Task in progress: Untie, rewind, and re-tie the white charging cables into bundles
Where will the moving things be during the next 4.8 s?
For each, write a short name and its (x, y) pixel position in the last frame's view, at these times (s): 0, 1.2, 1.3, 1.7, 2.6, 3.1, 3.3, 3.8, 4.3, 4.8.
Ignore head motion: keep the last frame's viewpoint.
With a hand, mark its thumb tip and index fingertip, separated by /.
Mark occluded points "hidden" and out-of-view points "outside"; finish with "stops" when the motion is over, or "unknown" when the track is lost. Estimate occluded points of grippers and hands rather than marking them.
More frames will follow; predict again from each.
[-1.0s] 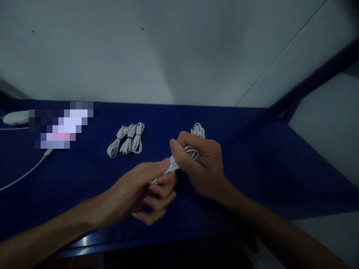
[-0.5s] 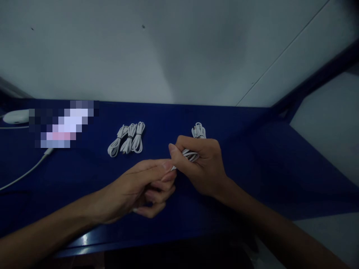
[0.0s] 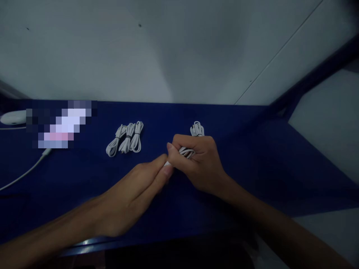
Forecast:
coiled white charging cable: (176, 158) (148, 141) (148, 142) (150, 142) (157, 143) (162, 150) (159, 152) (158, 156) (161, 143) (155, 139)
thin white twist tie: hidden (172, 146) (168, 148) (162, 139) (155, 143) (156, 147) (156, 150) (157, 155) (157, 153) (158, 151)
left hand: (176, 167)/(176, 185) (156, 139)/(145, 160) (157, 140)/(145, 161) (158, 141)/(148, 161) (163, 146)/(155, 165) (158, 149)/(145, 177) (159, 149)/(139, 183) (163, 150)/(133, 189) (160, 147)/(163, 154) (153, 146)/(152, 152)
right hand: (168, 149)/(183, 167) (168, 141)/(165, 137) (166, 143)/(163, 140) (165, 141)/(163, 139) (160, 148)/(165, 146) (154, 164)/(151, 140) (151, 166)/(162, 153) (154, 167)/(161, 160) (153, 154)/(160, 154) (154, 146)/(153, 157)

